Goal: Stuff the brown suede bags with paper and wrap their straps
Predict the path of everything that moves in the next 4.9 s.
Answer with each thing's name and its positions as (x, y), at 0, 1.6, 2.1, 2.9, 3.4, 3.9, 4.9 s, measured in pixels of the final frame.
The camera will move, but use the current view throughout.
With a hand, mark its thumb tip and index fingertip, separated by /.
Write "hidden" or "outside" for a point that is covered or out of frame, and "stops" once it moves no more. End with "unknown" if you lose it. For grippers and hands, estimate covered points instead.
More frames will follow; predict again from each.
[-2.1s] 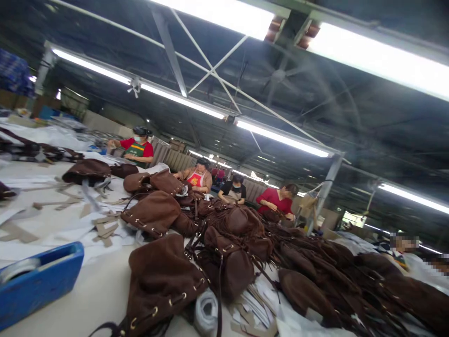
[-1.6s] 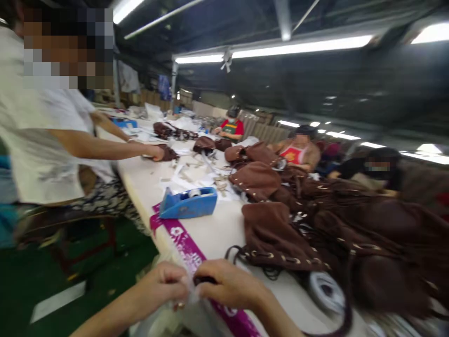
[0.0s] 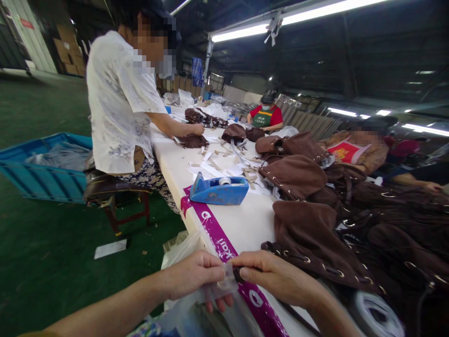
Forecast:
brown suede drawstring bag: (312, 245) (314, 242) (308, 236) (300, 235) (299, 237) (299, 239) (312, 245)
translucent strap sleeve: (222, 286) (232, 321) outside outside outside outside (218, 291)
left hand: (232, 275)/(233, 295) (246, 305)/(244, 305) outside outside outside outside (221, 306)/(222, 301)

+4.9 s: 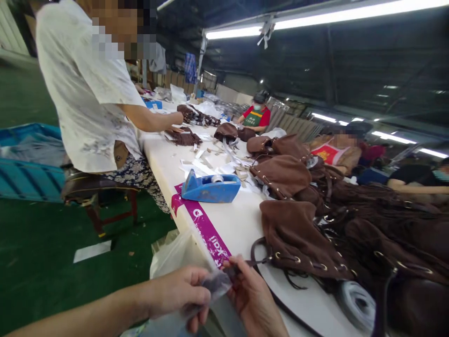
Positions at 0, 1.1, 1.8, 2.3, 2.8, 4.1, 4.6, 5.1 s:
brown suede drawstring bag: (298, 241) (302, 237) (305, 238) (302, 236) (307, 230) (334, 222) (329, 223) (324, 225)
translucent strap sleeve: (210, 290) (223, 301) (238, 297) (242, 297) (245, 283) (339, 326) (382, 316) (428, 305)
left hand: (213, 306)/(214, 300) (237, 276)/(237, 303) (252, 278)/(261, 296) (252, 277)/(263, 296) (261, 253)/(268, 267) unknown
right hand: (240, 257)/(233, 263) (252, 264)/(255, 280) (264, 254)/(263, 278) (276, 247)/(275, 271) (279, 238)/(276, 255) outside unknown

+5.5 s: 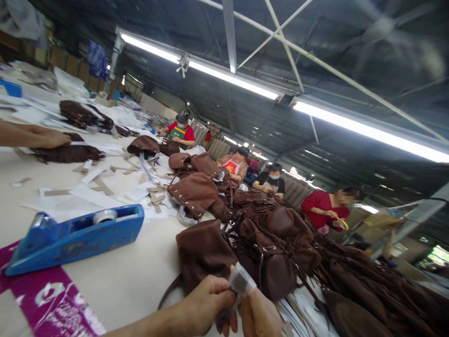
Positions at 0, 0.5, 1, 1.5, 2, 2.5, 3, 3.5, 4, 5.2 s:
brown suede drawstring bag: (203, 253) (203, 257) (216, 254) (206, 242) (218, 250) (210, 244) (205, 249) (203, 258) (207, 269) (207, 272)
translucent strap sleeve: (241, 282) (224, 306) (205, 242) (178, 212) (206, 245) (198, 233) (210, 260) (234, 302) outside outside
small beige paper strip: hidden hidden hidden hidden hidden hidden (245, 253) (243, 308) outside outside
left hand: (241, 300)/(241, 317) (220, 302)/(230, 330) (206, 244)/(206, 249) (175, 216)/(180, 214) (204, 244)/(205, 246) (193, 229)/(196, 236) (207, 253)/(207, 264) (219, 297)/(223, 300) outside outside
right hand: (241, 292)/(233, 272) (232, 321)/(217, 315) (305, 322)/(287, 311) outside (251, 278)/(245, 279) (236, 269)/(240, 267) (243, 248)/(245, 261) (234, 311)/(234, 289) outside/(256, 324) outside

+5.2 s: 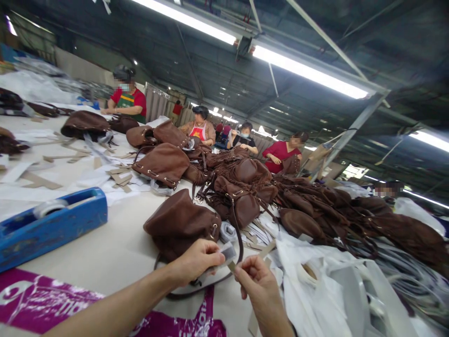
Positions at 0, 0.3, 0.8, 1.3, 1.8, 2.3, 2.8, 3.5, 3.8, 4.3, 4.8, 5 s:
brown suede drawstring bag: (181, 225) (181, 224) (179, 224) (184, 205) (173, 209) (173, 214) (174, 213) (173, 212) (172, 211) (171, 214) stops
translucent strap sleeve: (227, 254) (227, 255) (222, 249) (175, 193) (200, 244) (206, 247) (205, 242) (203, 236) (201, 228) (201, 230) (205, 236) (205, 233)
small beige paper strip: hidden hidden hidden hidden hidden hidden (214, 209) (215, 204) (227, 206) (215, 247) (211, 246) (209, 241)
left hand: (225, 260)/(220, 266) (226, 261)/(220, 266) (223, 254)/(216, 255) (179, 191)/(173, 199) (191, 253)/(193, 246) (198, 258)/(198, 251) (199, 250)/(198, 245) (204, 241)/(197, 240) (203, 230)/(197, 234) (205, 230)/(197, 236) (208, 235)/(200, 242) (208, 235)/(200, 242)
right hand: (234, 263)/(241, 272) (229, 258)/(237, 266) (232, 265)/(239, 267) (240, 265)/(240, 271) (211, 212)/(214, 210) (211, 212)/(213, 212) (212, 208)/(213, 211) (216, 200)/(216, 202) (224, 206)/(229, 212) (215, 247)/(219, 242) (212, 240)/(218, 246) (207, 239)/(213, 242)

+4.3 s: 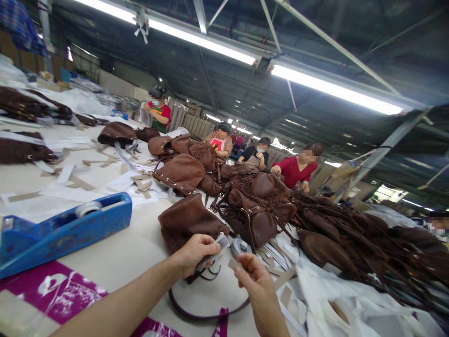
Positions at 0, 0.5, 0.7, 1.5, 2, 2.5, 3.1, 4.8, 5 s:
brown suede drawstring bag: (191, 225) (191, 224) (189, 224) (189, 225) (189, 227) (191, 227) (191, 228) (209, 226) (210, 227)
translucent strap sleeve: (220, 245) (224, 252) (224, 248) (223, 247) (224, 254) (224, 256) (223, 258) (234, 272) (235, 273)
small beige paper strip: (234, 266) (229, 264) (226, 258) (226, 262) (227, 267) (227, 259) (225, 265) hidden hidden
left hand: (225, 246)/(215, 251) (227, 251)/(218, 258) (227, 252)/(218, 257) (222, 254)/(220, 255) (223, 260)/(216, 261) (219, 265)/(214, 268) (220, 267)/(219, 271) (236, 270)/(233, 281) unknown
right hand: (234, 265)/(237, 260) (231, 258)/(236, 265) (226, 255)/(231, 259) (228, 265)/(233, 252) (232, 270)/(224, 269) (225, 261)/(232, 269) (226, 253)/(224, 262) outside outside

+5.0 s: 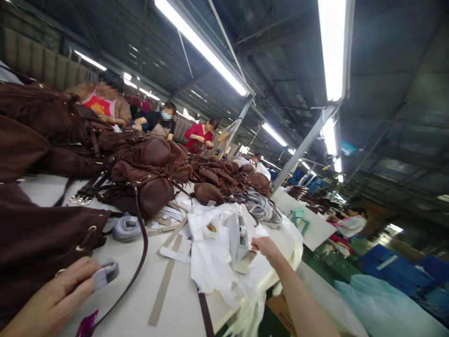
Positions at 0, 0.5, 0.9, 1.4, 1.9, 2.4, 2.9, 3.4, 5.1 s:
brown suede drawstring bag: (27, 241) (31, 243) outside outside outside outside outside outside outside
translucent strap sleeve: (99, 274) (103, 274) (97, 268) (97, 274) (95, 276) (98, 282) (90, 279) (50, 309) outside

